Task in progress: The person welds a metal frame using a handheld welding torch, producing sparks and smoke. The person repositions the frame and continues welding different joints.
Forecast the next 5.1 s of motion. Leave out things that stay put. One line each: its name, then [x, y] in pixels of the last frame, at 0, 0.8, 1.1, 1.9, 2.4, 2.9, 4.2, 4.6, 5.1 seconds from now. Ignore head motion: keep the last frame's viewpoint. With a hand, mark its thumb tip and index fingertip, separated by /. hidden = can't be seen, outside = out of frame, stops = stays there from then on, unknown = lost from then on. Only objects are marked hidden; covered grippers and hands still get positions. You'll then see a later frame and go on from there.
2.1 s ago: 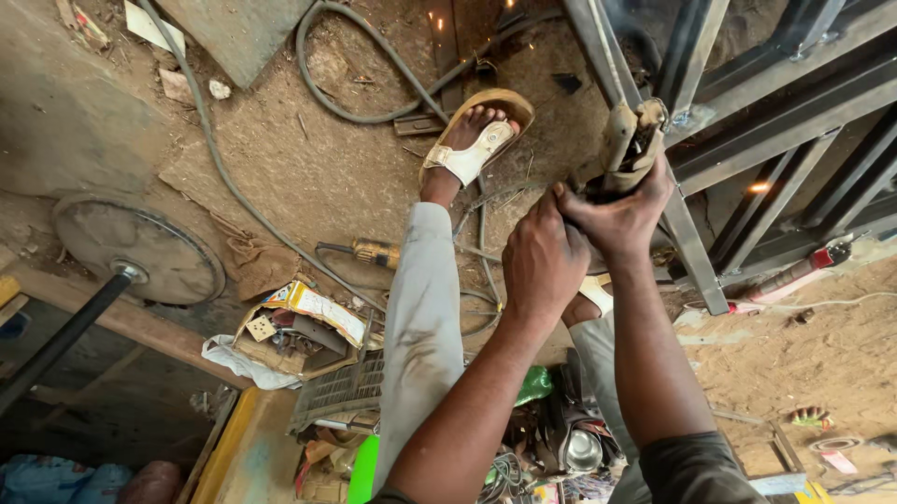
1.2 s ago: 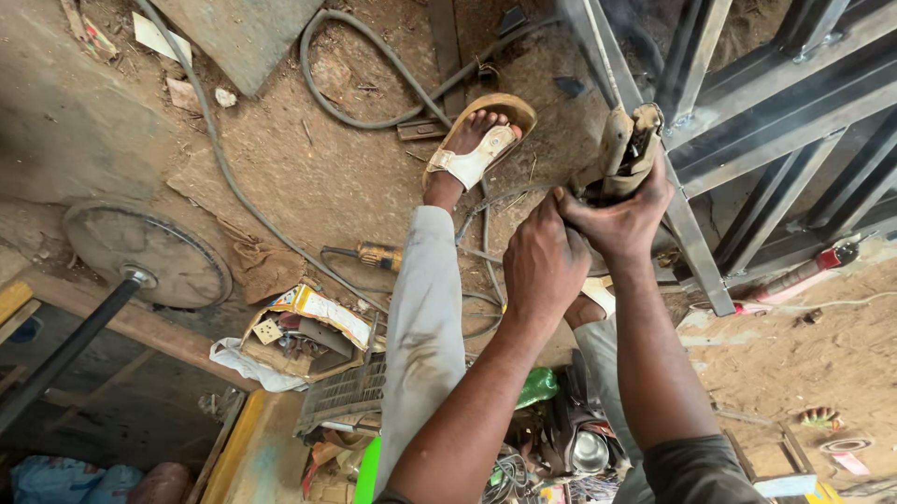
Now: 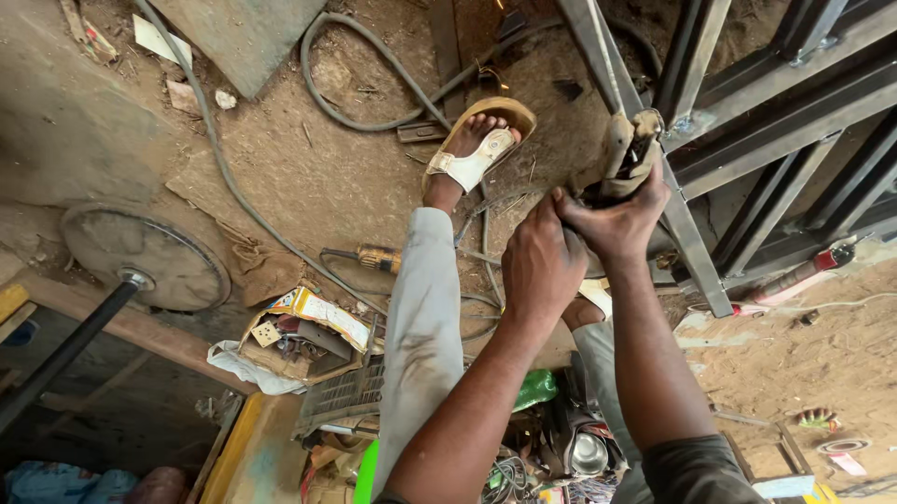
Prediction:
welding electrode holder with rod: [626, 154] [620, 147] [616, 141] [617, 146] [618, 151] [615, 150] [603, 142] [607, 146] [611, 149]
left hand: [564, 217]/[556, 198] [560, 217]/[544, 182] [560, 221]/[541, 182] [561, 217]/[541, 183] [559, 215]/[541, 180] [562, 217]/[550, 190] [551, 224]/[531, 179] stops
right hand: [562, 186]/[617, 137] [555, 182]/[612, 133] [553, 184]/[608, 139] [553, 179]/[609, 134] [554, 181]/[610, 137] [554, 183]/[602, 149] [542, 176]/[593, 139] [543, 177]/[597, 139] [545, 177]/[601, 138]

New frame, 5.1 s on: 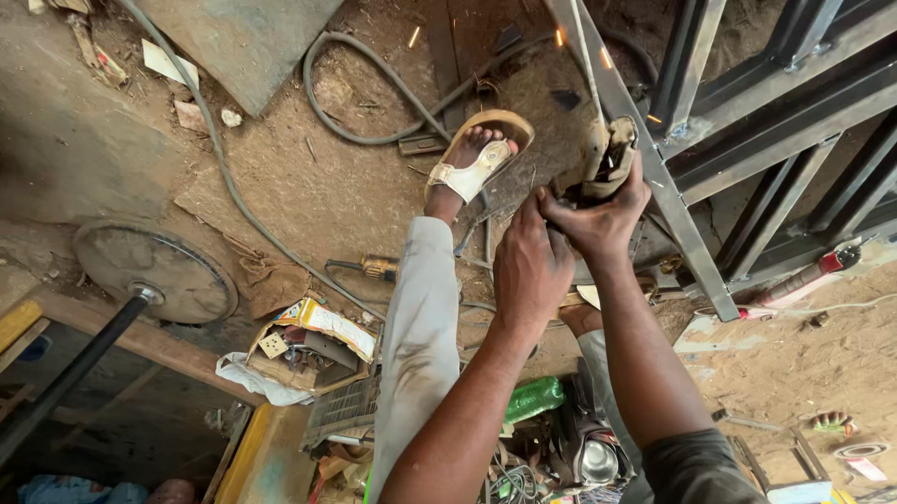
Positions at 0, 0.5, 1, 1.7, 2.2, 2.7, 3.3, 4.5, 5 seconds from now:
welding electrode holder with rod: [607, 158] [594, 149] [596, 151] [594, 147] [646, 32] outside [732, 84] [707, 137] [703, 131]
left hand: [550, 232]/[532, 190] [547, 230]/[533, 195] [548, 231]/[530, 187] [546, 226]/[529, 188] [583, 181]/[523, 122] [536, 93]/[447, 62] [663, 138]/[613, 96] [676, 187]/[619, 143] [679, 190]/[618, 141]
right hand: [542, 187]/[597, 147] [538, 186]/[584, 154] [538, 184]/[588, 154] [540, 183]/[588, 147] [552, 97]/[644, 23] [443, 1]/outside [629, 98]/[698, 82] [632, 149]/[680, 140] [634, 142]/[677, 131]

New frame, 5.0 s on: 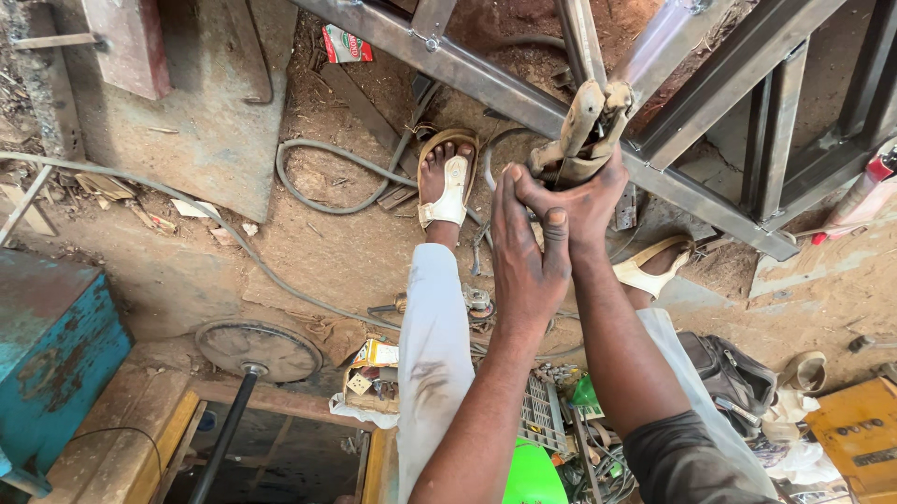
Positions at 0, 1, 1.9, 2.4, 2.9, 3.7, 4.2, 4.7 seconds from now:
welding electrode holder with rod: [590, 132] [611, 134] [608, 125] [609, 122] stops
left hand: [560, 214]/[511, 171] [575, 218]/[524, 169] stops

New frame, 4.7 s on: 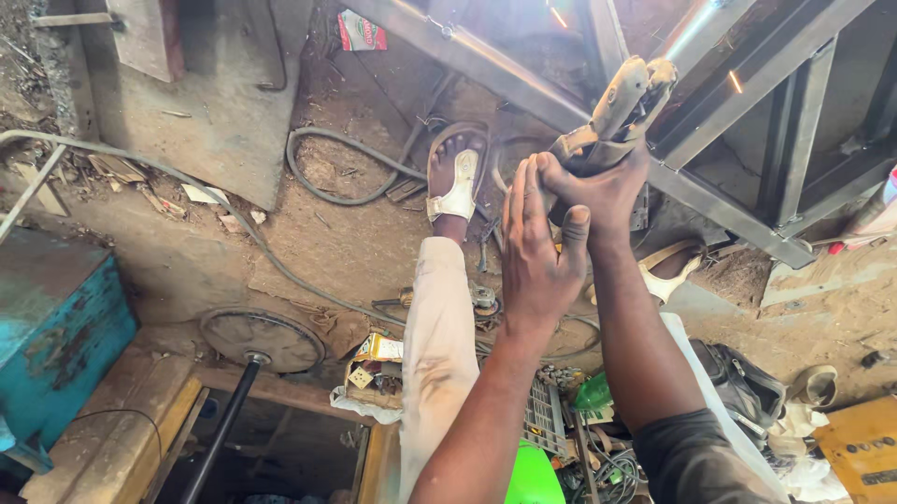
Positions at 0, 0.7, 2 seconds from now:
welding electrode holder with rod: [624, 112] [724, 199] [662, 310]
left hand: [588, 209]/[530, 160] [625, 248]/[614, 202] [615, 345]/[620, 334]
right hand: [543, 156]/[580, 136] [626, 215]/[705, 192] [621, 332]/[658, 304]

